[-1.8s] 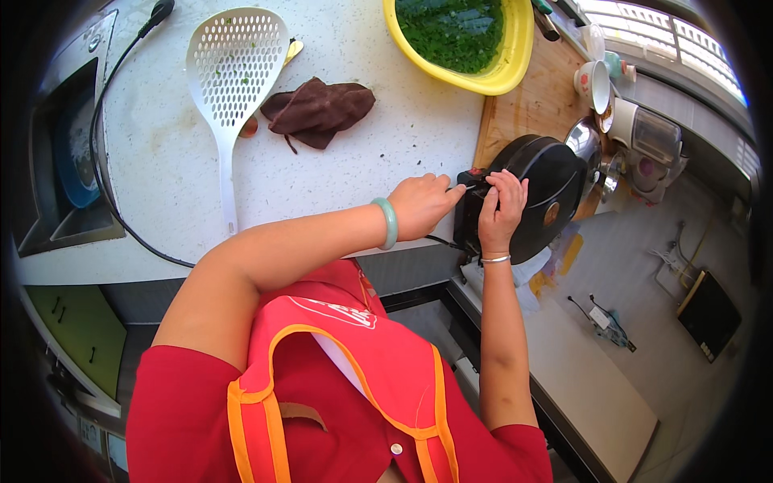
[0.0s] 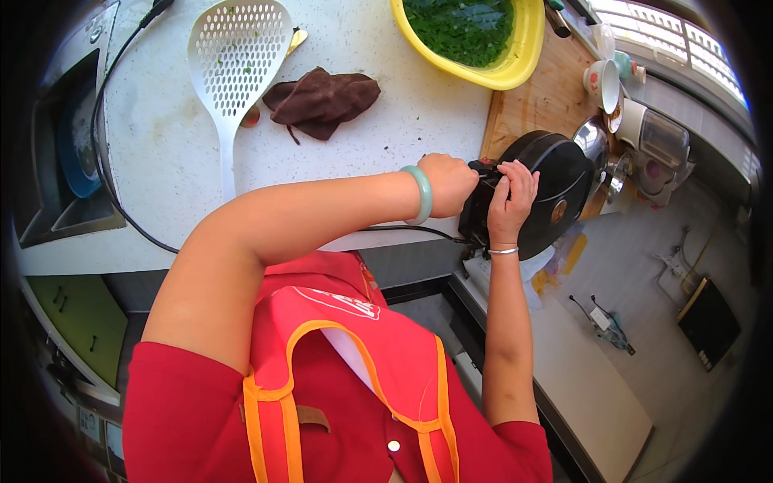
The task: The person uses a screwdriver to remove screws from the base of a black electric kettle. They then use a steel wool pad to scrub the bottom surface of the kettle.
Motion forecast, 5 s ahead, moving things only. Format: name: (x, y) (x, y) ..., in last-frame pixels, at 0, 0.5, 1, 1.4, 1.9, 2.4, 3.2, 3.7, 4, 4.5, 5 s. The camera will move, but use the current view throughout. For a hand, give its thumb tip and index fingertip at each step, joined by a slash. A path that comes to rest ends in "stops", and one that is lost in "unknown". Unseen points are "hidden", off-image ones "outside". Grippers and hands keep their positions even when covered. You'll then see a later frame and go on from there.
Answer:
black and yellow screwdriver: hidden (449, 192) (456, 200) (452, 198) (453, 201) (463, 180) (477, 175) (423, 199) (412, 237) (435, 231) (461, 210)
left hand: (455, 189)/(461, 184) (453, 195)/(451, 196) (459, 190)/(468, 198) (455, 190)/(465, 197) (457, 189)/(466, 199) (455, 181)/(456, 182) (453, 181)/(454, 179) (412, 204)/(408, 200) (403, 244)/(407, 233) (431, 240)/(435, 223) (448, 221)/(460, 207)
right hand: (505, 178)/(503, 169) (515, 186)/(510, 174) (514, 188)/(508, 177) (514, 186)/(508, 177) (514, 188)/(508, 177) (523, 189)/(523, 171) (518, 184)/(512, 170) (518, 182)/(518, 164) (518, 234)/(534, 223) (500, 219)/(525, 206) (511, 186)/(530, 170)

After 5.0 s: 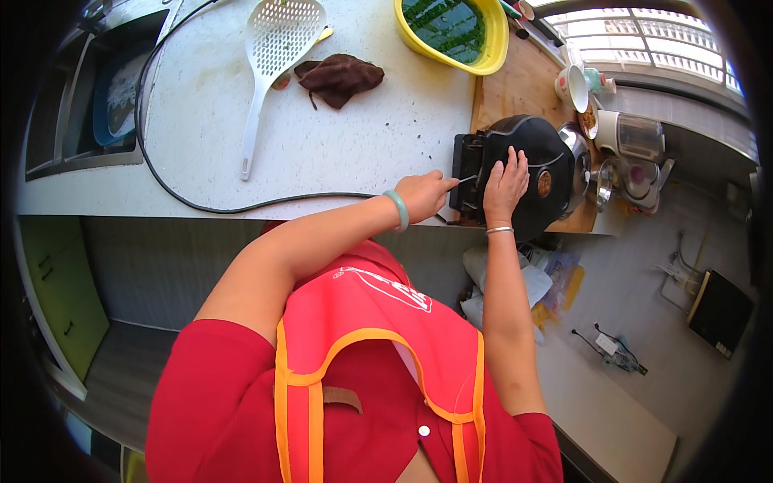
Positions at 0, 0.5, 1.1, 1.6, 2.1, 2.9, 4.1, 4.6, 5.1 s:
black and yellow screwdriver: (454, 184) (447, 193) (454, 191) (463, 188) (458, 193) (462, 192) (459, 203) (454, 219) (468, 222)
left hand: (442, 193)/(453, 183) (434, 202)/(446, 194) (446, 194)/(455, 189) (453, 189)/(462, 190) (449, 208)/(460, 191) (451, 196)/(460, 194) (469, 199)/(466, 196) (459, 205)/(460, 216) (468, 209)/(471, 222)

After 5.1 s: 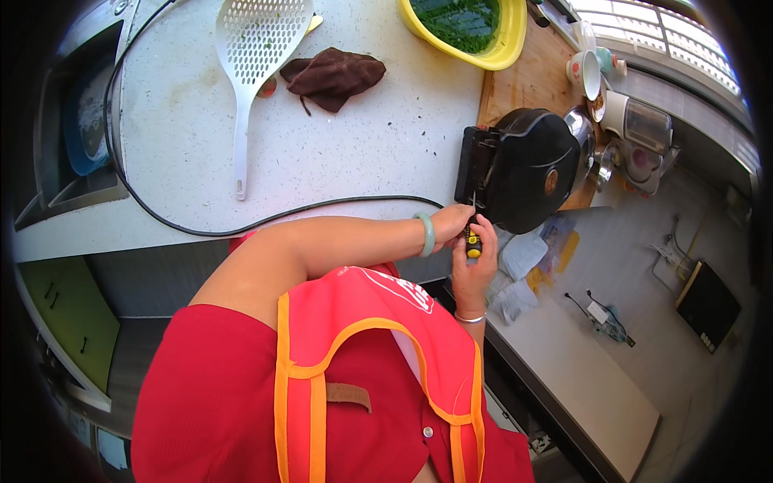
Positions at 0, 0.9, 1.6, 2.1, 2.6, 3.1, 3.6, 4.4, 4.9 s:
black and yellow screwdriver: (473, 227) (485, 213) (492, 221) (483, 224) (482, 227) (476, 226) (496, 213) (488, 224) (471, 224)
left hand: (473, 209)/(476, 221) (473, 217)/(475, 201) (468, 211)/(470, 198) (455, 183)/(462, 188) (454, 190)/(457, 190) (469, 217)/(477, 203) (465, 217)/(480, 201) (458, 219)/(474, 201) (457, 194)/(462, 189)
right hand: (461, 243)/(475, 225) (479, 214)/(489, 208) (499, 232)/(503, 226) (505, 239)/(502, 233) (475, 240)/(484, 233) (465, 230)/(475, 223) (496, 215)/(501, 211) (501, 244)/(498, 238) (487, 244)/(482, 234)

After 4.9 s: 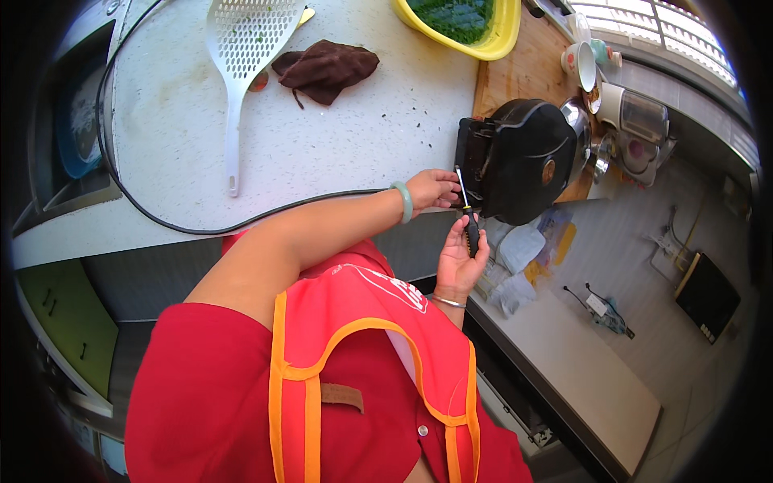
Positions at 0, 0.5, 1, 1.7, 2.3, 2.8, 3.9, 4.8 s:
black and yellow screwdriver: (469, 216) (456, 207) (474, 219) (482, 211) (493, 203) (483, 214) (446, 217) (485, 213)
left hand: (453, 186)/(458, 180) (430, 158)/(437, 160) (426, 180)/(436, 160) (462, 205)/(473, 191) (454, 212)/(473, 192) (451, 211)/(473, 192) (430, 149)/(433, 155) (454, 215)/(472, 191)
right hand: (485, 236)/(480, 226) (473, 227)/(472, 220) (466, 232)/(475, 226) (477, 211)/(487, 205) (499, 200)/(502, 200) (497, 230)/(491, 220) (458, 238)/(460, 221) (480, 219)/(492, 209)

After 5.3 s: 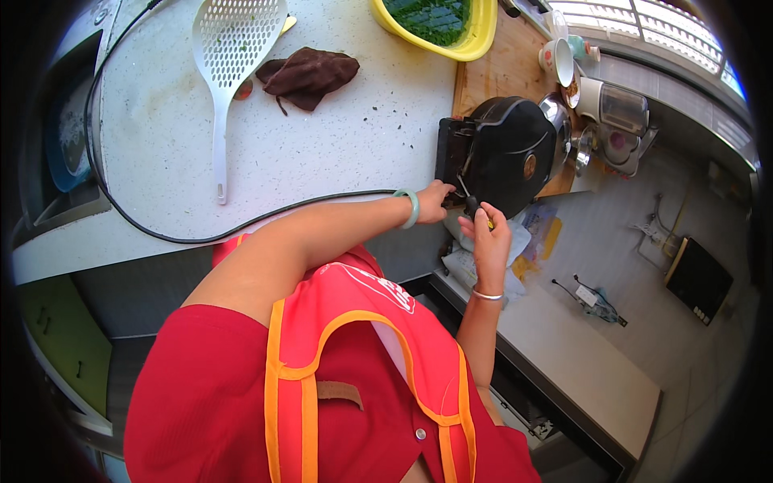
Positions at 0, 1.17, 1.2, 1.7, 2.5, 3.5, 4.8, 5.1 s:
black and yellow screwdriver: (473, 204) (460, 226) (460, 227) (457, 222) (403, 189) (460, 217) (462, 210) (453, 213)
left hand: (441, 212)/(452, 188) (448, 177)/(453, 172) (448, 177)/(453, 172) (446, 165)/(444, 162) (389, 142)/(395, 146) (428, 215)/(446, 191) (440, 212)/(455, 188) (445, 213)/(462, 187)
right hand: (481, 209)/(480, 204) (459, 244)/(465, 233) (460, 244)/(466, 233) (457, 241)/(462, 229) (416, 213)/(413, 194) (456, 234)/(467, 220) (473, 226)/(469, 214) (465, 234)/(460, 218)

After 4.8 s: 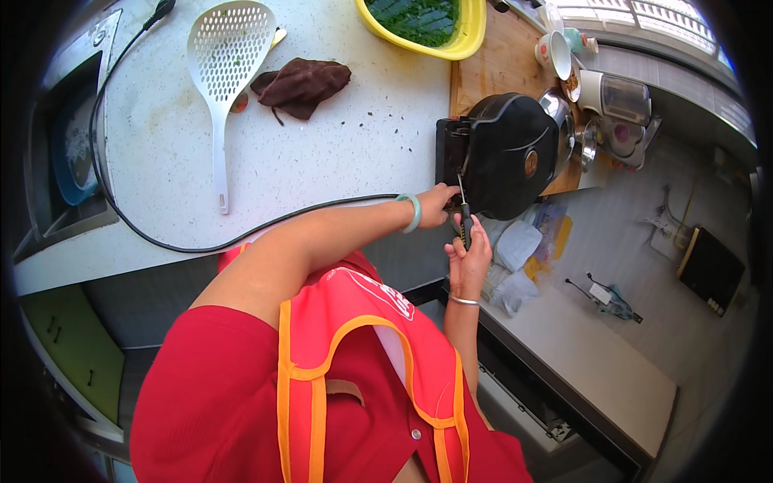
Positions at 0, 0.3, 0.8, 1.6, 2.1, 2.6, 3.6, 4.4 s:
black and yellow screwdriver: (465, 211) (456, 214) (462, 214) (473, 204) (474, 150) (464, 143) (453, 207) (470, 208)
left hand: (444, 215)/(458, 190) (448, 215)/(464, 189) (453, 205)/(457, 189) (448, 216)/(457, 190) (445, 218)/(458, 186) (446, 220)/(457, 189) (410, 177)/(419, 181) (441, 219)/(452, 196)
right hand: (476, 227)/(472, 215) (468, 235)/(463, 220) (457, 230)/(467, 217) (468, 209)/(478, 195) (464, 140)/(473, 145) (454, 123)/(461, 134) (483, 213)/(471, 208) (468, 213)/(480, 206)

